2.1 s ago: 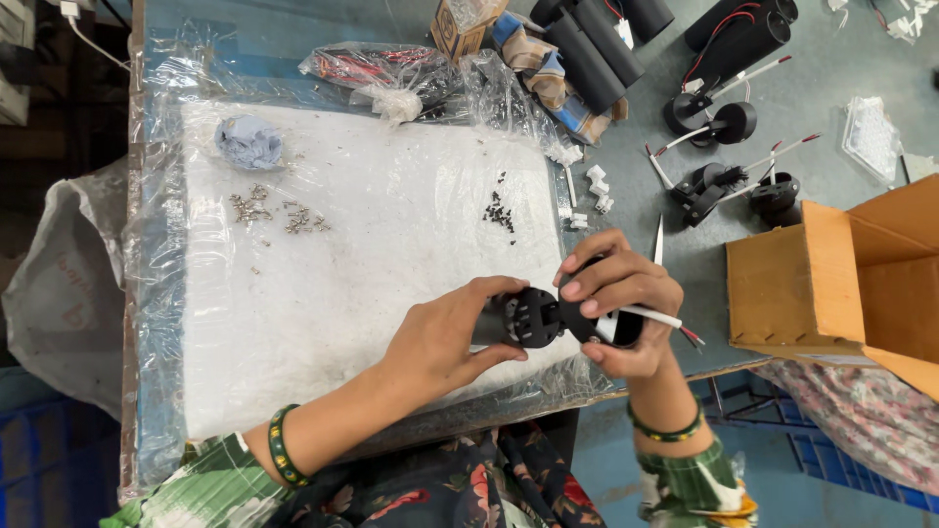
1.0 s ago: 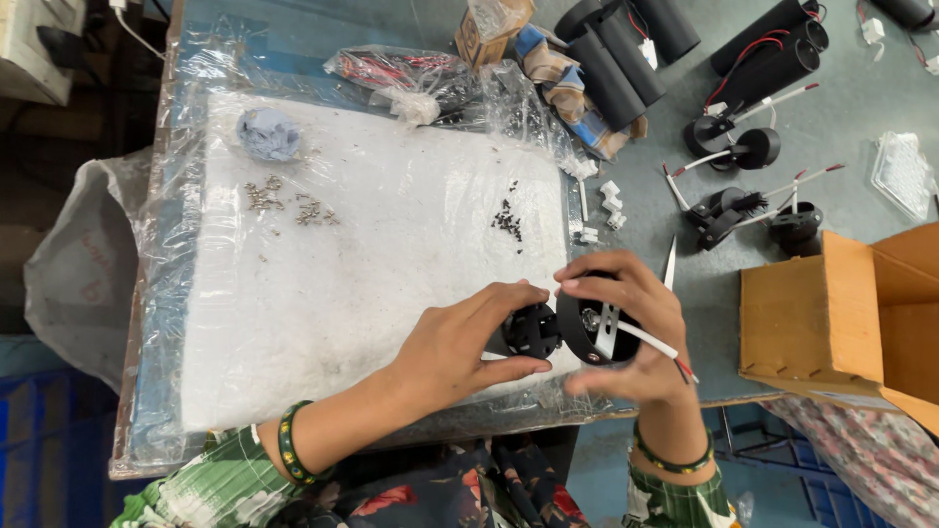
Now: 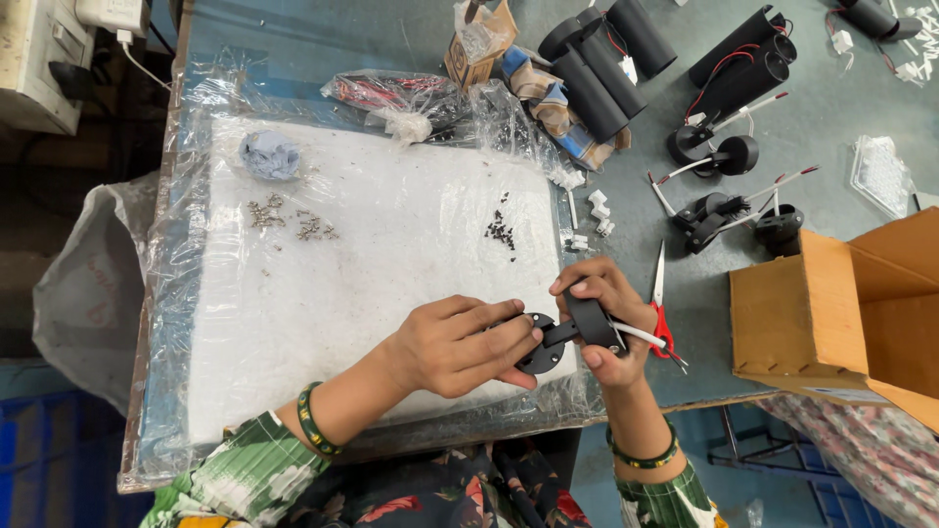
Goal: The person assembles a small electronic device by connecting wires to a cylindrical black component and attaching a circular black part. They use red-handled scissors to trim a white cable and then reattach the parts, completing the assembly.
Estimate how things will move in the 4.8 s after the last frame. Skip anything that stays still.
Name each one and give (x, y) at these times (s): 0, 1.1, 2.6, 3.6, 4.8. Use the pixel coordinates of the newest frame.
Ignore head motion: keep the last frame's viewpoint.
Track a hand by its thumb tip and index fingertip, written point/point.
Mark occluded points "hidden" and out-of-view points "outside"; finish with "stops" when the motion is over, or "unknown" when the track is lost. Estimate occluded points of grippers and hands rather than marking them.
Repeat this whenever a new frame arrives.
black cylindrical tube housing: (519, 349) (504, 345) (513, 330) (541, 306) (438, 317)
round black mount with white cable: (590, 318) (584, 313) (588, 316) (610, 287) (480, 239)
left hand: (536, 374)/(534, 332) (537, 369)/(529, 324) (542, 373)/(532, 280) (566, 346)/(558, 275) (438, 303)/(442, 235)
right hand: (590, 353)/(572, 286) (576, 344)/(559, 276) (569, 348)/(565, 285) (593, 305)/(593, 256) (448, 268)/(454, 215)

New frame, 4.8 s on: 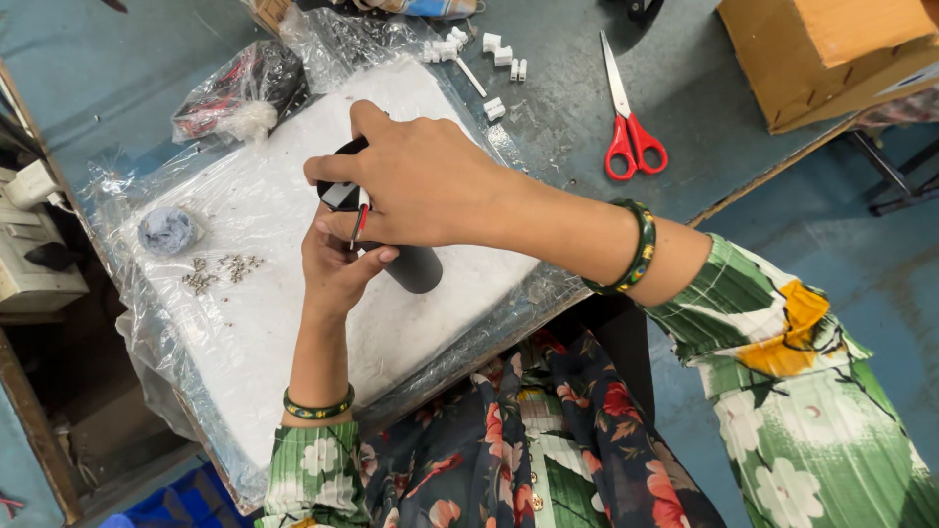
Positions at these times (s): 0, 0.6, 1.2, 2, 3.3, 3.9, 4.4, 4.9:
black cylindrical tube housing: (406, 261) (405, 264) (397, 265) (368, 261) (415, 264) (431, 276) (427, 275) (380, 252)
round black mount with white cable: (349, 179) (355, 191) (335, 233) (287, 218) (363, 229) (389, 241) (378, 234) (299, 194)
red-handled scissors: (624, 117) (624, 117) (624, 117) (624, 117) (599, 201) (513, 257) (491, 254) (606, 135)
left hand: (394, 250)/(362, 186) (390, 246)/(345, 192) (390, 276)/(312, 219) (367, 259)/(289, 210) (417, 274)/(363, 218) (436, 288)/(367, 246) (430, 280)/(351, 232) (372, 241)/(312, 191)
right hand: (330, 229)/(310, 174) (331, 255)/(310, 184) (402, 281)/(395, 202) (377, 304)/(381, 222) (632, 223)/(622, 196) (571, 290)/(539, 252) (566, 281)/(525, 256) (595, 176)/(618, 138)

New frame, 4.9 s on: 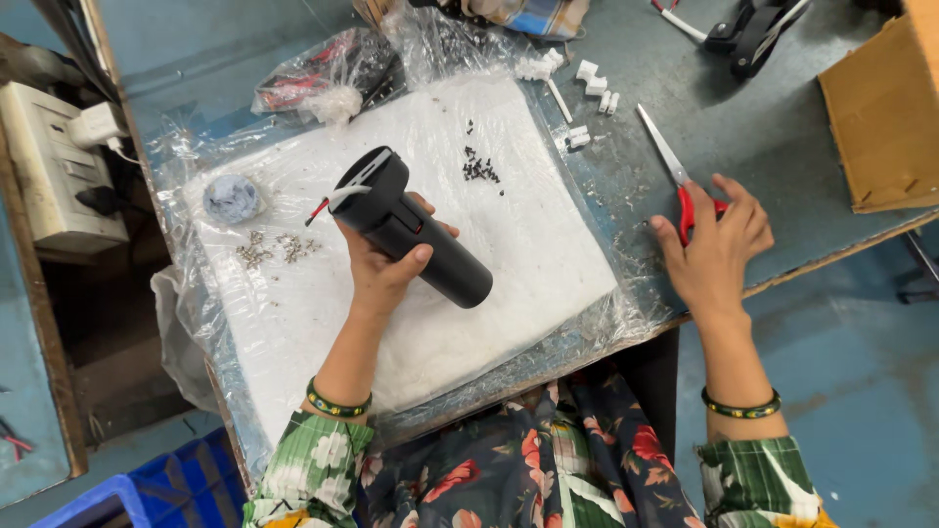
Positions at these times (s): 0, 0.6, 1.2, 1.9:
black cylindrical tube housing: (437, 260) (463, 289) (464, 282) (486, 285)
round black mount with white cable: (370, 188) (493, 262) (526, 287) (530, 293)
left hand: (433, 248)/(381, 187) (493, 321)/(492, 253) (503, 319)/(465, 259) (522, 318)/(504, 261)
right hand: (658, 220)/(689, 187) (464, 355)/(461, 254) (512, 319)/(514, 292) (509, 313)/(500, 270)

